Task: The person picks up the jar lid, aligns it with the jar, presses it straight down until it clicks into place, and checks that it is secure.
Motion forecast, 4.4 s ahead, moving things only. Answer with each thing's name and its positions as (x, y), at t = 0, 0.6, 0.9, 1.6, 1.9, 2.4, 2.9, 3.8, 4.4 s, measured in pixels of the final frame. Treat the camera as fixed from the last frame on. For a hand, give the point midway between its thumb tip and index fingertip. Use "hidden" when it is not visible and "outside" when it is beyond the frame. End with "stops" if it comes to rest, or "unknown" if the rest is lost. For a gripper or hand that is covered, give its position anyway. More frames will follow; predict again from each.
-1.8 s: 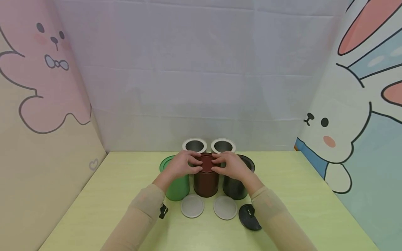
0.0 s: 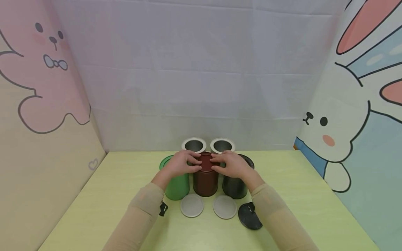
left hand: (200, 166) (200, 166) (200, 166) (200, 166) (200, 166) (202, 163) (214, 172) (234, 203) (240, 213)
right hand: (210, 165) (210, 165) (210, 165) (210, 164) (211, 165) (215, 162) (232, 169) (255, 193) (256, 208)

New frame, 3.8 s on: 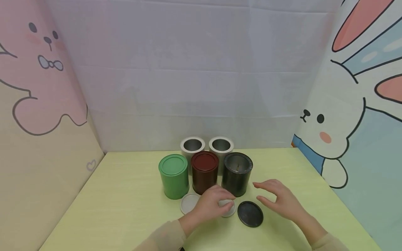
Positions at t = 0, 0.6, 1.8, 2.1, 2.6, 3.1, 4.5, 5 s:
black round lid: (250, 214) (250, 214) (251, 214) (251, 214) (251, 214) (253, 210) (247, 176) (242, 166)
left hand: (233, 201) (240, 211) (244, 215) (244, 215) (244, 214) (247, 211) (240, 176) (237, 166)
right hand: (254, 191) (255, 206) (255, 215) (253, 214) (254, 214) (256, 212) (253, 177) (249, 168)

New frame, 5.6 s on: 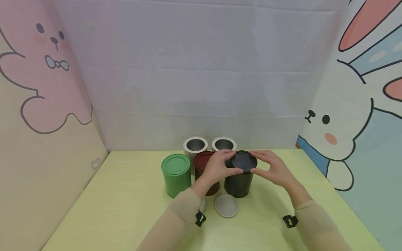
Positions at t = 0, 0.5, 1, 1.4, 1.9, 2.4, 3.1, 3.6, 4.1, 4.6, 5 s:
left hand: (238, 161) (237, 161) (237, 162) (236, 162) (237, 167) (235, 169) (235, 170) (237, 164) stops

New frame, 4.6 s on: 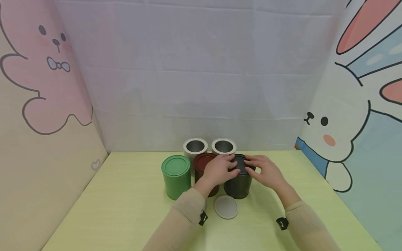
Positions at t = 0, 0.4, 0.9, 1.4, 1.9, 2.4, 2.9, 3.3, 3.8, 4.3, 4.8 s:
right hand: (245, 165) (245, 166) (245, 165) (245, 165) (245, 165) (246, 165) (248, 166) (241, 173) (229, 181) (217, 191) (208, 203)

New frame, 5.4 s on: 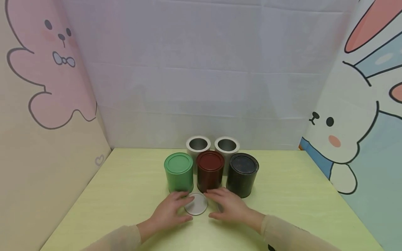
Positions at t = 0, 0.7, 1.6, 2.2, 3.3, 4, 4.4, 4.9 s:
white round lid: (196, 204) (196, 202) (195, 207) (200, 199) (207, 172) (204, 152) (202, 143) (198, 137)
left hand: (192, 207) (189, 211) (190, 212) (191, 205) (197, 183) (197, 160) (195, 148) (193, 142)
right hand: (206, 204) (204, 209) (203, 211) (206, 203) (211, 180) (211, 158) (209, 147) (204, 141)

